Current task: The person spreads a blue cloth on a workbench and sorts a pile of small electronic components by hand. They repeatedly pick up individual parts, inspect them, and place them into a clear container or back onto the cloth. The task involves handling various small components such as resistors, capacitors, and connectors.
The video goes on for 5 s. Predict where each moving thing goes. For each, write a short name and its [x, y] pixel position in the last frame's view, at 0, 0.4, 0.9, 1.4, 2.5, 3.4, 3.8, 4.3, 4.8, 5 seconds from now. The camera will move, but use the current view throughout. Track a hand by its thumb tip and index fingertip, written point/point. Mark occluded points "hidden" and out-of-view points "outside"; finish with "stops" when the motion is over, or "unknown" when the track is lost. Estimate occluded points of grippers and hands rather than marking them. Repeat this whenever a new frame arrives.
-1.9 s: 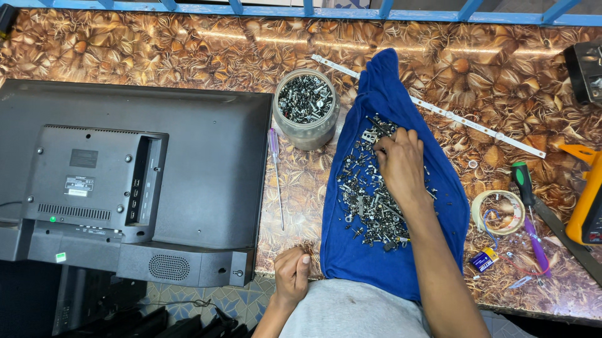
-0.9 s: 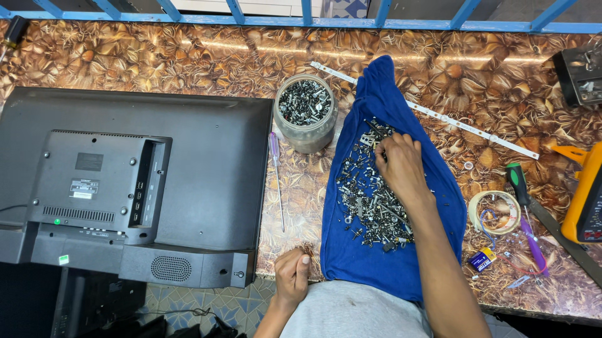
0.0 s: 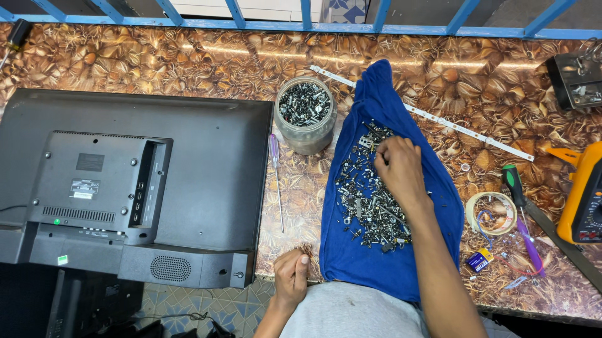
left hand: [303, 257]/[304, 274] [291, 236]/[301, 259] [325, 230]/[338, 210] [321, 237]/[342, 202] [295, 216]/[325, 225] [274, 223]/[281, 251] [262, 247]/[271, 272] [288, 255]/[286, 278] stops
right hand: [379, 158]/[379, 159] [401, 167]/[401, 170] [392, 219]/[393, 220] [347, 256]/[350, 252] [336, 276]/[335, 268] [415, 191]/[424, 172] [395, 166]/[414, 142] [383, 164]/[391, 132] [401, 173]/[402, 149] [412, 174]/[408, 157]

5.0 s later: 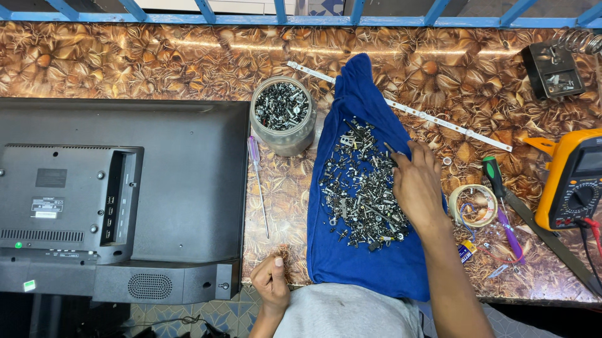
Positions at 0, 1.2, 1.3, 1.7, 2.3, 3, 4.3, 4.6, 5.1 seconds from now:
right hand: [397, 170]/[392, 153] [399, 189]/[375, 168] [401, 187]/[377, 160] [393, 185]/[371, 161] [359, 164]/[348, 136] [367, 201]/[347, 173] [395, 161]/[392, 178] [393, 169]/[388, 190] [392, 194]/[385, 159]

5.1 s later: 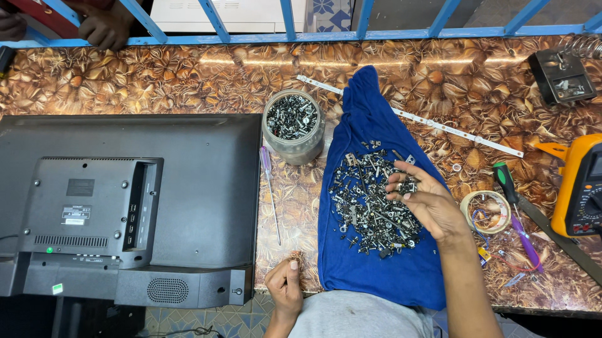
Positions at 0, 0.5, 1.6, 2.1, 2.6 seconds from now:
handful of small screws and metal parts: [407, 187] [410, 194] [409, 205] [411, 209] [403, 195]
right hand: [402, 198]/[395, 164] [413, 213]/[396, 166] [405, 223]/[389, 175] [399, 191]/[392, 202] [393, 205]/[390, 184]

